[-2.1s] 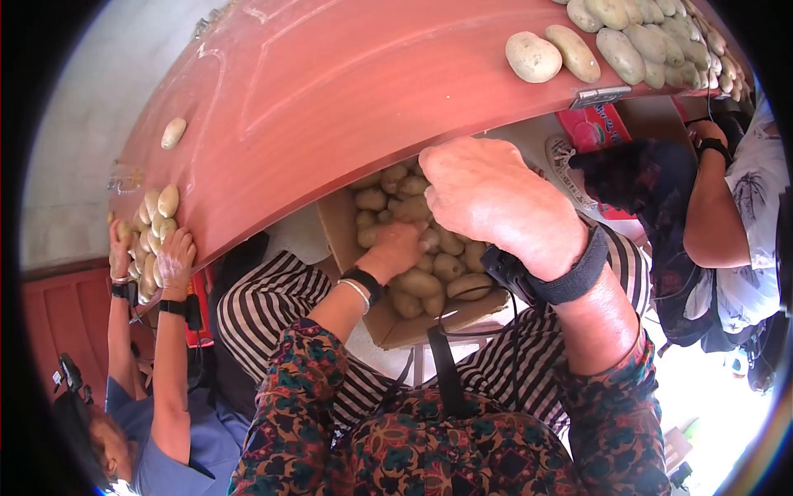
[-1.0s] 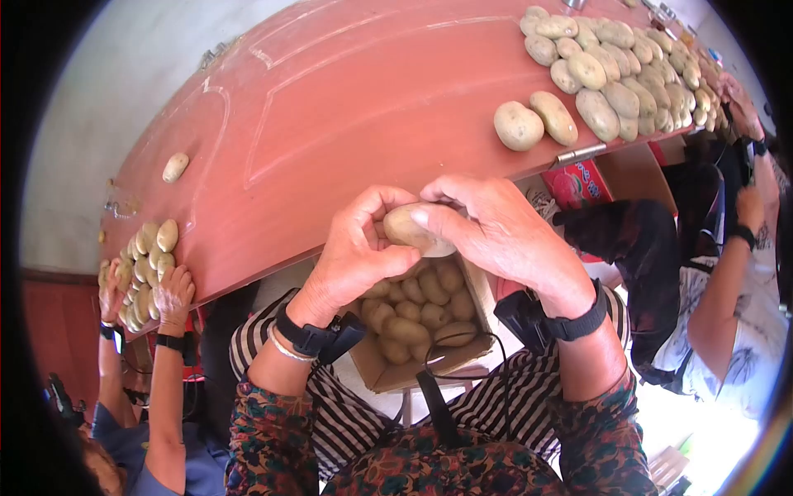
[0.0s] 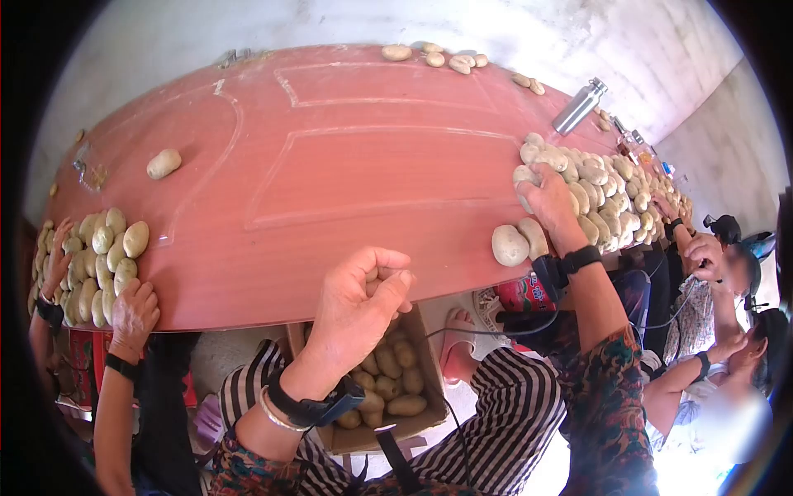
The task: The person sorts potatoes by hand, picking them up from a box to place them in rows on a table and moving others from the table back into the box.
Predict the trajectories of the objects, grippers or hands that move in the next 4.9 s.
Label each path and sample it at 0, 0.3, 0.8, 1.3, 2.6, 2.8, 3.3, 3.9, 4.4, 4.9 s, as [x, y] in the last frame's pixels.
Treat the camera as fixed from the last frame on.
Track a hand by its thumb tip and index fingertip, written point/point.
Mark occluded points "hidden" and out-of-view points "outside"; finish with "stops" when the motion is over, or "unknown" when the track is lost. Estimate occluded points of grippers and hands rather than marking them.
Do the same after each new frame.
pale oval potato: [527, 185] [517, 195] stops
pale rounded potato: hidden hidden hidden hidden hidden hidden [395, 363] [497, 267] [505, 209] [501, 212]
left hand: [407, 272]/[409, 265] [403, 269]/[406, 261] [355, 230]/[364, 224] [292, 215]/[311, 223] [290, 220]/[309, 232] [292, 218]/[310, 230] [322, 217]/[336, 209] [352, 222]/[363, 218] [350, 223]/[362, 219] [346, 223]/[356, 216]
right hand: [520, 182]/[532, 167] [516, 192]/[524, 186] [440, 283]/[435, 273] [383, 378]/[386, 368] [391, 351]/[389, 339] [396, 356]/[393, 341] [394, 368]/[394, 351] [499, 266]/[487, 240] [505, 211]/[508, 196] [450, 226]/[450, 222]

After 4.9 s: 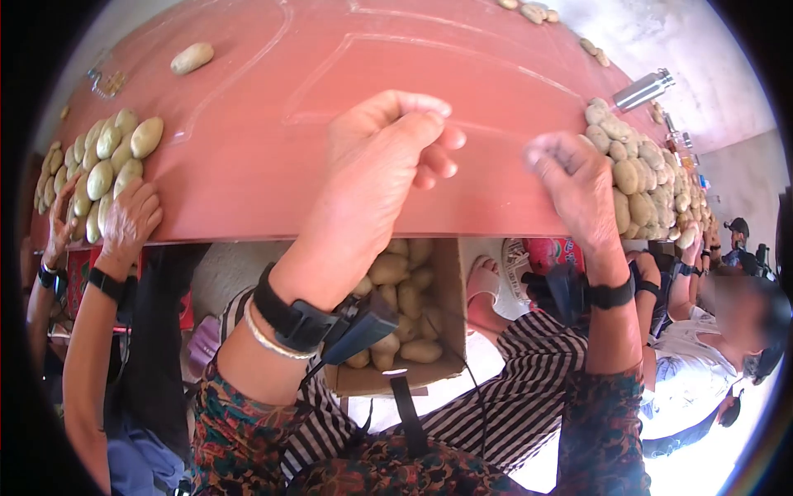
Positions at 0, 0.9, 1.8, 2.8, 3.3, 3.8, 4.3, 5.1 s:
speckled oval potato: hidden hidden hidden hidden [410, 327] [452, 294] [538, 192] [541, 196]
left hand: [437, 113]/[445, 112] [404, 101]/[420, 117] [398, 106]/[416, 121] [440, 127]/[453, 136] [451, 152]/[459, 159] [460, 147]/[464, 145] [462, 143]/[467, 141] [453, 134]/[457, 143]
right hand: [532, 157]/[530, 153] [407, 298]/[415, 291] [401, 301]/[418, 273] [386, 312]/[387, 300] [387, 300]/[378, 300] [459, 292]/[430, 258] [531, 195]/[554, 181] [417, 286]/[426, 277]

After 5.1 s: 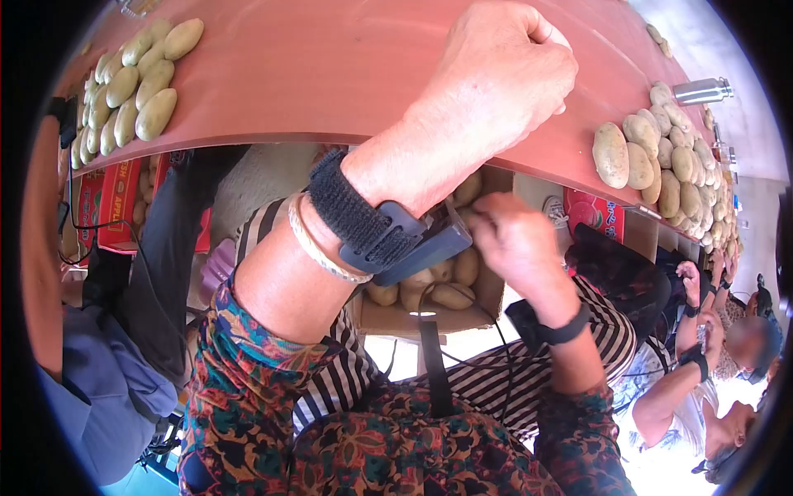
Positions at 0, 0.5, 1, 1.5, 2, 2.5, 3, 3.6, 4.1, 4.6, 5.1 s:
large oblong potato: hidden hidden [419, 276] [459, 255] [498, 257] [611, 157] [585, 146] [571, 131] [572, 129] [579, 135] [579, 135]
left hand: [573, 51]/[574, 63] [564, 47]/[570, 60] [571, 59]/[567, 61] [576, 58]/[574, 59] [571, 59]/[570, 57] [577, 61]/[576, 59] [569, 57]/[570, 55] [568, 66]/[570, 62] [560, 65]/[563, 61] [569, 82]/[568, 76] [562, 90]/[564, 88]
right hand: [476, 219]/[486, 212] [404, 287]/[417, 255] [415, 274]/[425, 243] [479, 286]/[442, 207] [519, 258]/[476, 206] [597, 151]/[624, 124] [571, 129]/[599, 111] [558, 134]/[597, 105] [555, 133]/[597, 102] [518, 192]/[517, 171] [459, 220]/[453, 201]

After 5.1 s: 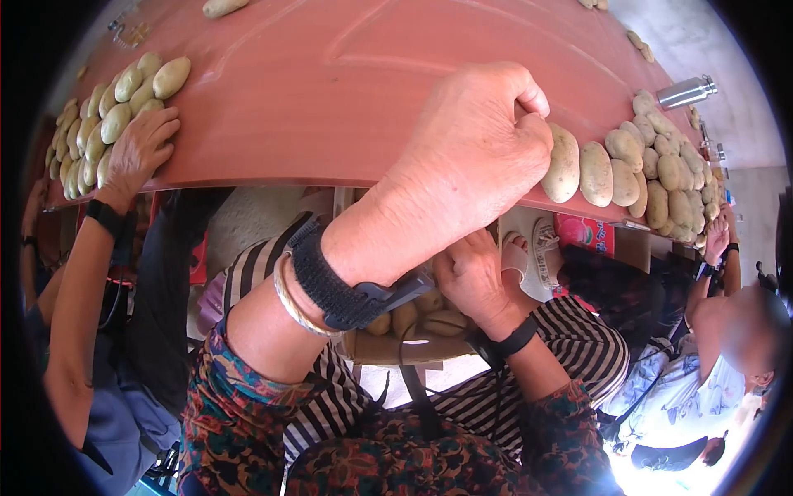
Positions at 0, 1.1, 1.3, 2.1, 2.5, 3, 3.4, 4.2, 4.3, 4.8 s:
tan oval potato: hidden hidden hidden [504, 158] [503, 151] [525, 160] [527, 158] [525, 160] [525, 160] [526, 153]
left hand: [531, 120]/[534, 117] [506, 80]/[516, 87] [512, 68]/[520, 65] [489, 154]/[483, 149] [489, 165]/[494, 139] [501, 175]/[499, 146] [497, 175]/[486, 156] [481, 172]/[470, 163] [485, 172]/[475, 160] [494, 171]/[488, 150]
right hand: [443, 252]/[436, 235] [390, 284]/[390, 264] [399, 283]/[403, 271] [510, 196]/[519, 138] [523, 184]/[520, 145] [534, 179]/[527, 142] [522, 217]/[524, 208] [393, 288]/[387, 281] [390, 289]/[384, 282] [398, 313]/[407, 298]

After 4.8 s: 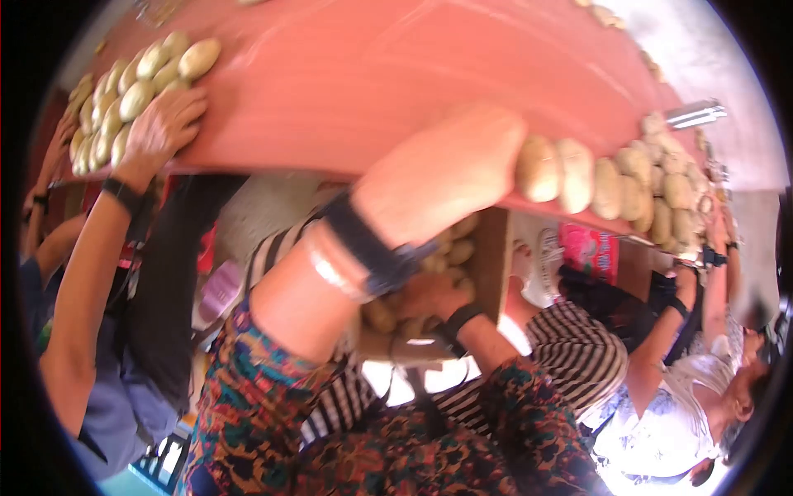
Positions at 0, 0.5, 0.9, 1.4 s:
tan oval potato: [538, 169] [538, 169] [558, 172] [582, 177]
large tan potato: hidden [532, 205] [499, 138] [515, 150]
tan rounded potato: hidden hidden [526, 168] [548, 171]
left hand: [513, 179]/[508, 160] [479, 107]/[466, 95] [478, 154]/[483, 128] [508, 184]/[517, 113]
right hand: [403, 311]/[412, 298] [529, 206]/[543, 159] [516, 179]/[537, 156] [599, 156]/[603, 148]

